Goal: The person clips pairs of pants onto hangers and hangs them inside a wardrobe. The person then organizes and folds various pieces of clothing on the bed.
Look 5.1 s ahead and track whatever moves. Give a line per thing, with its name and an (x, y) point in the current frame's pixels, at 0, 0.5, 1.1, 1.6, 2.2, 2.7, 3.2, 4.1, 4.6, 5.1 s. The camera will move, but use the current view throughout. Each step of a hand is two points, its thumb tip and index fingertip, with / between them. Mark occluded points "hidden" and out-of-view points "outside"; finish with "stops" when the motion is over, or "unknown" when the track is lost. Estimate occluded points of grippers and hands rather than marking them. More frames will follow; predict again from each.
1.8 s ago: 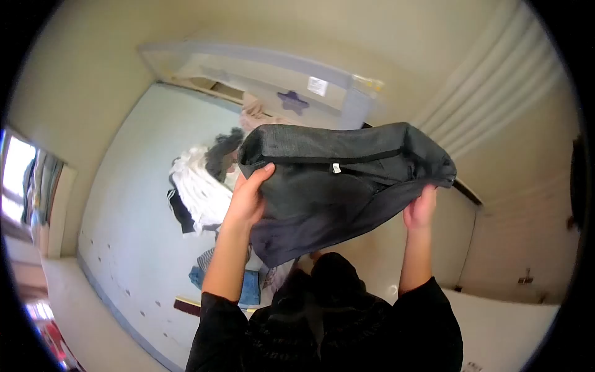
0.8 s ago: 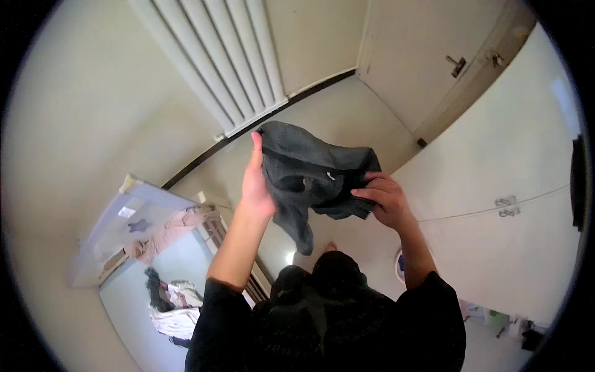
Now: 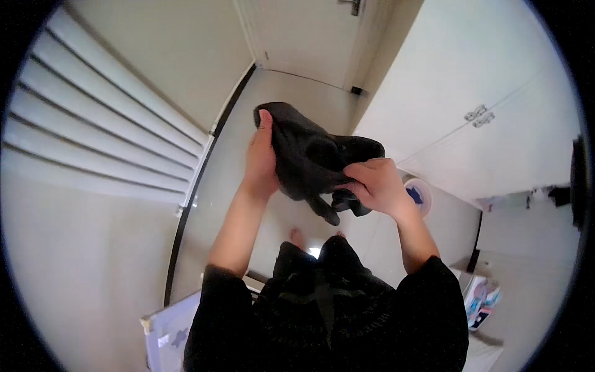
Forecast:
dark gray pants: (311, 160) (364, 182) (395, 208) (393, 197) (375, 190) (376, 215) (384, 210) (398, 209) (409, 207) (386, 194)
left hand: (265, 112)/(292, 114) (355, 185)/(359, 177) (401, 176)/(401, 179) (424, 178)/(422, 184) (368, 200)/(365, 195) (364, 201)/(368, 196) (383, 202)/(377, 201) (387, 216)/(389, 204) (399, 203)/(399, 212) (389, 211)/(384, 215)
right hand: (342, 186)/(349, 177) (370, 189)/(382, 184) (416, 226)/(427, 220) (374, 210)/(386, 208) (384, 206)/(379, 203) (387, 227)/(394, 220) (391, 222)/(397, 221) (399, 219)/(399, 222) (405, 228)/(409, 227) (396, 227)/(401, 229)

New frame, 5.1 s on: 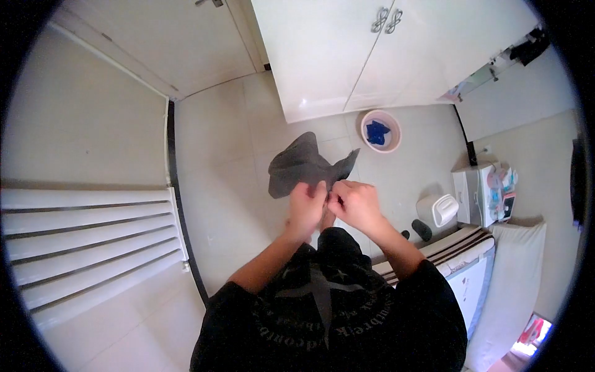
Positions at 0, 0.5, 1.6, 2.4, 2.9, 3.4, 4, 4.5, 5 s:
dark gray pants: (307, 169) (306, 174) (326, 195) (297, 190) (327, 175) (342, 179) (338, 185) (353, 183) (358, 176)
left hand: (322, 183)/(321, 188) (315, 192)/(315, 191) (297, 202)/(288, 201) (268, 214)/(261, 216) (310, 218)/(322, 176) (303, 188)/(287, 178) (287, 177)/(301, 156) (348, 195)/(318, 183) (288, 178)/(270, 167)
right hand: (334, 198)/(341, 198) (330, 198)/(337, 197) (369, 192)/(372, 194) (329, 172)/(326, 167) (314, 229)/(320, 210) (378, 207)/(387, 193) (394, 204)/(401, 191) (373, 206)/(381, 194) (424, 192)/(432, 182)

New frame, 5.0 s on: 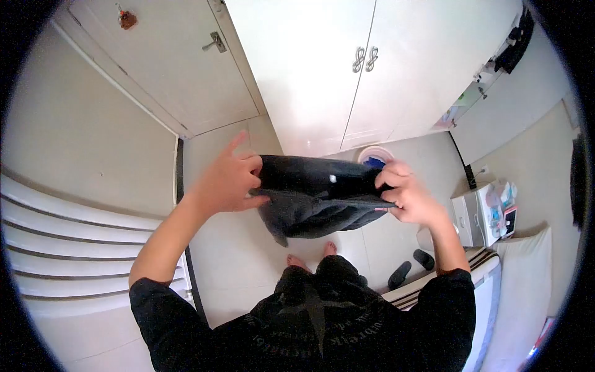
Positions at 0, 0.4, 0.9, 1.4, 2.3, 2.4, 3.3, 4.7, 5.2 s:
dark gray pants: (318, 197) (338, 191) (375, 165) (382, 120) (396, 115) (403, 120) (444, 126) (354, 96) (343, 75)
white wardrobe door: (297, 63) (297, 63) (297, 63) (297, 63) (285, 16) (285, 16) (183, 70) (139, 104) (139, 104)
left hand: (263, 201)/(249, 191) (266, 178)/(253, 173) (306, 142)/(305, 127) (365, 96)/(364, 88) (362, 52)/(357, 54) (365, 56)/(360, 58) (299, 156)/(297, 149) (315, 82)/(315, 84) (332, 64)/(330, 71)
right hand: (382, 209)/(389, 199) (409, 195)/(419, 188) (441, 150)/(446, 137) (425, 131)/(425, 98) (404, 126)/(417, 134) (411, 131)/(421, 138) (448, 133)/(455, 135) (369, 70)/(366, 67) outside

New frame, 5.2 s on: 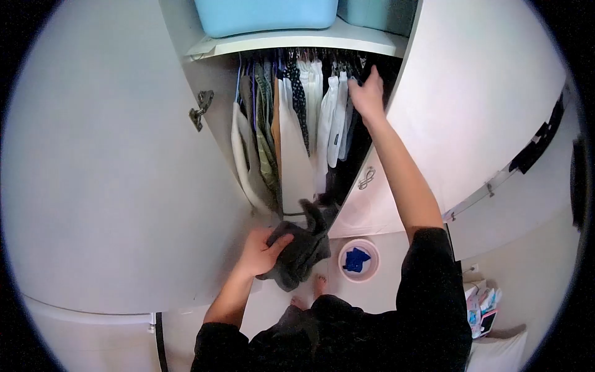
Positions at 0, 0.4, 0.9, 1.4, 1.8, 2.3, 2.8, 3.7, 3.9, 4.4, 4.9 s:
dark gray pants: (299, 249) (294, 236) (296, 239) (295, 244) (288, 247) (273, 251) (288, 269) (348, 297) (356, 302) (369, 314) (371, 319)
metal clip hanger: hidden hidden hidden hidden (361, 157) (309, 230) (325, 245) (379, 284) (399, 290) (402, 294) (402, 302)
left hand: (289, 235)/(288, 237) (281, 228)/(282, 238) (277, 227)/(280, 238) (277, 235)/(279, 245) (268, 233)/(271, 244) (264, 228)/(276, 217) (276, 246)/(291, 240) (346, 277)/(345, 270) (348, 279)/(353, 272) (359, 293)/(365, 284) (361, 296)/(365, 290)
right hand: (352, 76)/(375, 66) (358, 50)/(354, 53) (357, 74)/(361, 73) (364, 95)/(372, 93) (353, 160)/(362, 146) (344, 263)/(323, 250) (347, 272)/(334, 269) (376, 265)/(376, 254) (393, 270)/(391, 265) (398, 280)/(399, 278) (387, 293)/(388, 286)

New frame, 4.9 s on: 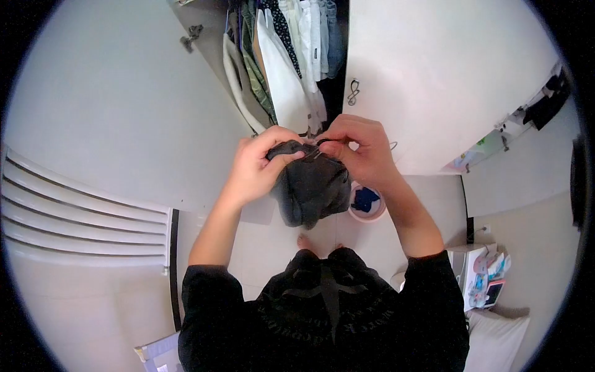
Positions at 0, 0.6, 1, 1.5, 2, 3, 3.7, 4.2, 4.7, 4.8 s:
dark gray pants: (312, 186) (304, 186) (299, 184) (282, 176) (286, 169) (317, 199) (261, 207) (271, 202) (310, 187) (315, 188)
metal clip hanger: (346, 166) (341, 169) (334, 184) (279, 141) (274, 135) (265, 161) (214, 171) (224, 167) (260, 147) (266, 148)
left hand: (297, 152)/(298, 142) (264, 148)/(259, 139) (251, 142)/(249, 134) (201, 138)/(202, 133) (208, 140)/(210, 136) (309, 186)/(313, 138) (244, 150)/(249, 130) (267, 154)/(266, 133) (303, 130)/(313, 122) (315, 133)/(325, 124)
right hand: (322, 147)/(325, 140) (429, 135)/(422, 117) (328, 172)/(298, 149) (334, 168)/(328, 151) (337, 172)/(332, 147) (306, 174)/(324, 160) (289, 187)/(280, 160) (295, 173)/(300, 159) (339, 152)/(346, 140) (347, 154)/(351, 143)

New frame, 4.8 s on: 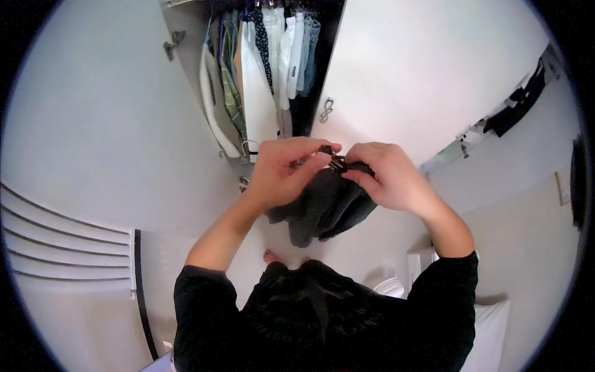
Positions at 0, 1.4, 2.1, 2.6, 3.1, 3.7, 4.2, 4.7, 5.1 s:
dark gray pants: (321, 206) (356, 210) (408, 212) (429, 215) (412, 211) (367, 183) (366, 177) (378, 190) (382, 194)
metal clip hanger: (274, 169) (310, 178) (406, 166) (458, 179) (447, 191) (422, 172) (448, 194) (448, 218) (446, 219)
left hand: (325, 155)/(332, 146) (374, 182)/(375, 164) (346, 176)/(341, 164) (403, 159)/(400, 148) (406, 161)/(403, 151) (379, 129)/(382, 117) (325, 15)/(333, 17) (352, 11)/(364, 16) (350, 4)/(361, 7)
right hand: (350, 174)/(354, 164) (386, 189)/(386, 181) (470, 195)/(473, 188) (483, 223)/(481, 201) (472, 237)/(450, 205) (419, 199)/(422, 188) (437, 211)/(448, 207) (431, 226)/(444, 224) (430, 225)/(444, 219)

